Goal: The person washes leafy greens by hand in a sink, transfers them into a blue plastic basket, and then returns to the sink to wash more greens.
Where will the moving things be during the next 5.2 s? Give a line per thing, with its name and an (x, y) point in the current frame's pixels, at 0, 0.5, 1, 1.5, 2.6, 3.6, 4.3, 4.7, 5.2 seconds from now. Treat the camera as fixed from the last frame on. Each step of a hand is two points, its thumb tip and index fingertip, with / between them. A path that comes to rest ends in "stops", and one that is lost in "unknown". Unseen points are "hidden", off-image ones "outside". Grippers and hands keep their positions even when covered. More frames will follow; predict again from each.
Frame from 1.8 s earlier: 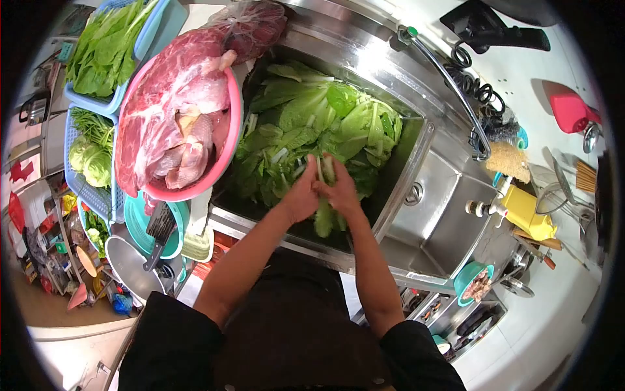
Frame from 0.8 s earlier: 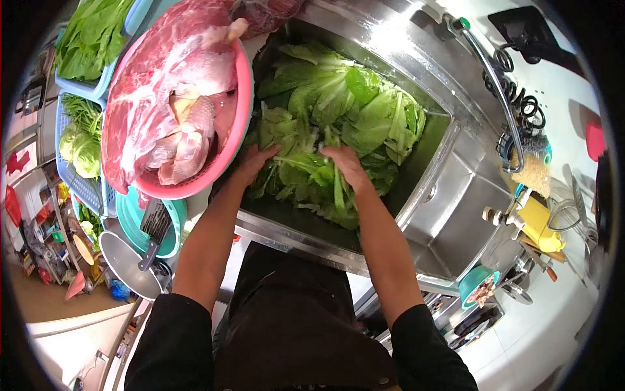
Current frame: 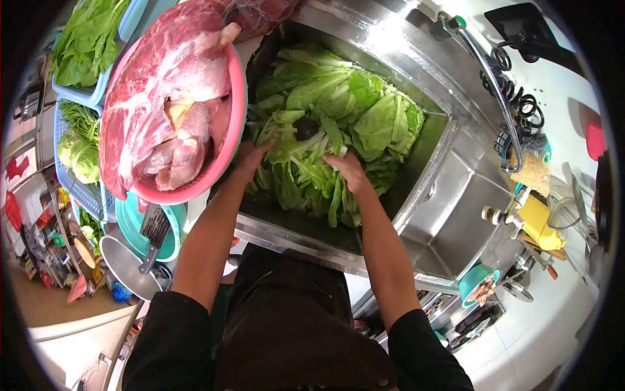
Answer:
large bunch of leafy greens: (301, 171) (315, 174) (302, 177) (305, 176) (311, 179) (305, 177) (311, 173) (289, 162) (301, 176)
left hand: (272, 143)/(261, 138) (339, 156)/(319, 133) (299, 150)/(303, 153) (293, 150)/(296, 150) (295, 160)/(295, 156) (295, 152)/(289, 150) (296, 152)/(295, 144) (284, 145)/(288, 141) (292, 143)/(293, 145)
right hand: (323, 157)/(327, 152) (334, 160)/(338, 154) (313, 173)/(328, 156) (325, 186)/(330, 164) (329, 182)/(334, 171) (316, 157)/(331, 154) (335, 160)/(332, 161) (293, 161)/(307, 143) (315, 153)/(316, 158)

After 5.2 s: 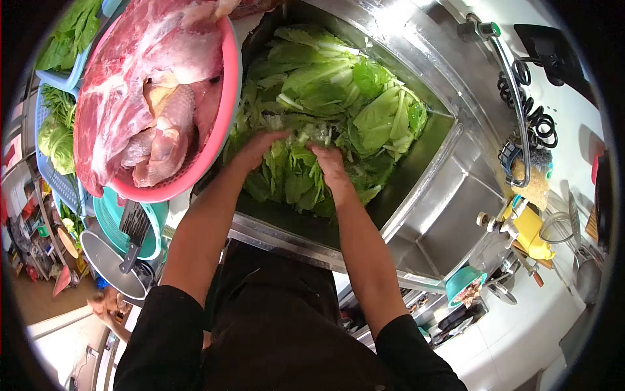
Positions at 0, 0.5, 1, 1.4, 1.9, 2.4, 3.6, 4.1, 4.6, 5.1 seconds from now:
large bunch of leafy greens: (293, 168) (306, 169) (298, 171) (297, 176) (318, 157) (381, 185) (371, 178) (340, 177) (220, 98) hidden
left hand: (285, 133)/(286, 134) (292, 153)/(290, 143) (296, 152)/(292, 146) (299, 157)/(291, 150) (308, 161)/(304, 148) (398, 231)/(412, 200) (425, 184)/(408, 145) (367, 209)/(405, 144) unknown
right hand: (309, 144)/(310, 149) (321, 156)/(321, 149) (310, 158)/(314, 153) (307, 161)/(319, 158) (341, 155)/(334, 150) (426, 221)/(428, 198) (426, 157)/(407, 139) (531, 220)/(460, 174) (472, 213)/(456, 197) (440, 232)/(432, 221)

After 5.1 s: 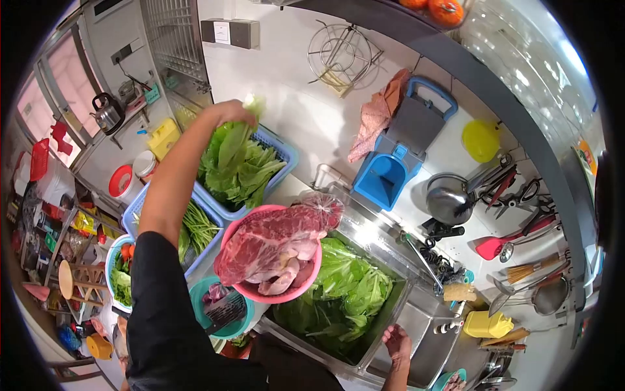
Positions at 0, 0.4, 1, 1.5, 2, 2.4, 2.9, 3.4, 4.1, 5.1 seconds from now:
large bunch of leafy greens: (234, 142) (238, 166) (238, 164) (231, 162) stops
left hand: (255, 126)/(250, 123) (260, 168)/(243, 136) (255, 175)/(243, 143) (296, 193)/(303, 174) (324, 319)/(326, 315) (312, 320)/(319, 313) (304, 314)/(304, 305) (322, 323)/(328, 316) (329, 308)/(325, 310) (332, 313)/(329, 307)
right hand: (401, 328)/(396, 325) (392, 334)/(386, 333) (380, 333)/(377, 331) (365, 331)/(361, 331) (320, 338)/(317, 336) (360, 327)/(357, 328) (339, 331)/(343, 333) (348, 336)/(349, 333) (323, 322)/(323, 321) (355, 319)/(350, 321)

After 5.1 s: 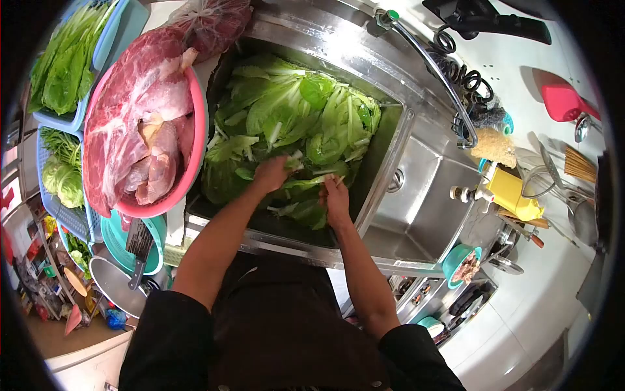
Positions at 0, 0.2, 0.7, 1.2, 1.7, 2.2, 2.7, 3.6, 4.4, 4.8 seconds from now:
bunch of leafy greens with pale stems: (286, 168) (271, 168) (246, 181) (241, 181) (235, 179) (294, 188) (281, 192) (279, 193) (282, 184) (297, 181)
left hand: (290, 170)/(286, 160) (283, 154)/(277, 152) (249, 163)/(247, 161) (247, 165)/(246, 162) (243, 163)/(241, 158) (302, 179)/(296, 176) (296, 181)/(292, 181) (286, 180)/(282, 176) (293, 178)/(289, 166) (303, 181)/(294, 167)
right hand: (325, 177)/(320, 179) (311, 165)/(305, 166) (294, 176)/(291, 170) (303, 189)/(302, 176) (278, 212)/(278, 203) (319, 191)/(330, 192) (313, 195)/(313, 193) (318, 186)/(316, 186) (329, 201)/(332, 194) (316, 213)/(324, 211)

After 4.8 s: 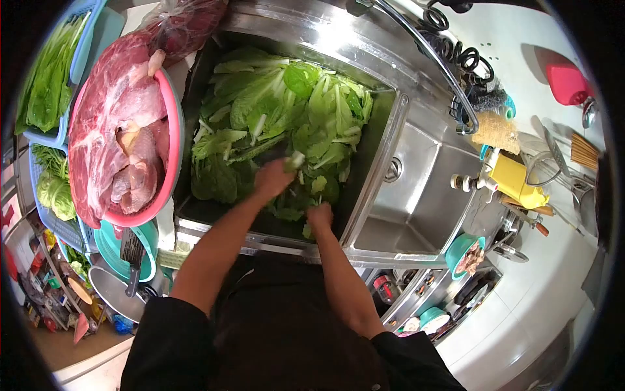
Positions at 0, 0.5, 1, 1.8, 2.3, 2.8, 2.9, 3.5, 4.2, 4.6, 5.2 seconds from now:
bunch of leafy greens with pale stems: (288, 176) (258, 183) (261, 182) (266, 189) (261, 185) (241, 185) (239, 184) (240, 190) (229, 188) (223, 189) (232, 188)
small bunch of leafy greens: hidden hidden hidden hidden hidden hidden hidden hidden hidden (274, 173) (301, 182)
left hand: (294, 176)/(284, 162) (264, 165)/(258, 158) (266, 165)/(256, 161) (273, 175)/(273, 171) (260, 167)/(251, 164) (241, 163)/(235, 161) (238, 163)/(233, 160) (245, 170)/(251, 169) (229, 166)/(235, 166) (218, 171)/(224, 167) (231, 172)/(237, 168)
right hand: (310, 208)/(319, 206) (271, 159)/(269, 158) (322, 168)/(330, 168) (294, 171)/(296, 171) (283, 167)/(283, 168) (317, 178)/(318, 170) (322, 180)/(325, 170) (282, 182)/(275, 164) (288, 201)/(291, 196) (267, 178)/(275, 169) (299, 188)/(300, 181)

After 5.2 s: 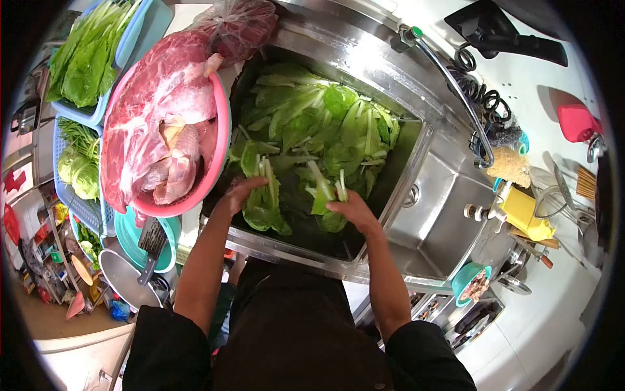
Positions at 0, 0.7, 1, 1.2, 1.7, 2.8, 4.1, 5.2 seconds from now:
bunch of leafy greens with pale stems: (262, 195) (271, 197) (268, 197) (268, 195) (264, 196) (268, 196) (275, 196) (284, 198)
small bunch of leafy greens: (328, 198) (336, 185) (338, 189) (338, 199) (348, 202) (320, 202) (344, 195) (313, 200)
left hand: (264, 180)/(268, 178) (268, 184)/(263, 176) (266, 185)/(260, 178) (267, 185)/(260, 177) (263, 182)/(259, 179) (267, 184)/(263, 175) (271, 180)/(267, 173) (286, 184)/(282, 174)
right hand: (327, 204)/(327, 197) (317, 179)/(327, 173) (332, 189)/(335, 179) (322, 200)/(330, 189) (353, 197)/(356, 191) (305, 194)/(312, 190) (334, 184)/(344, 180) (291, 184)/(294, 179)

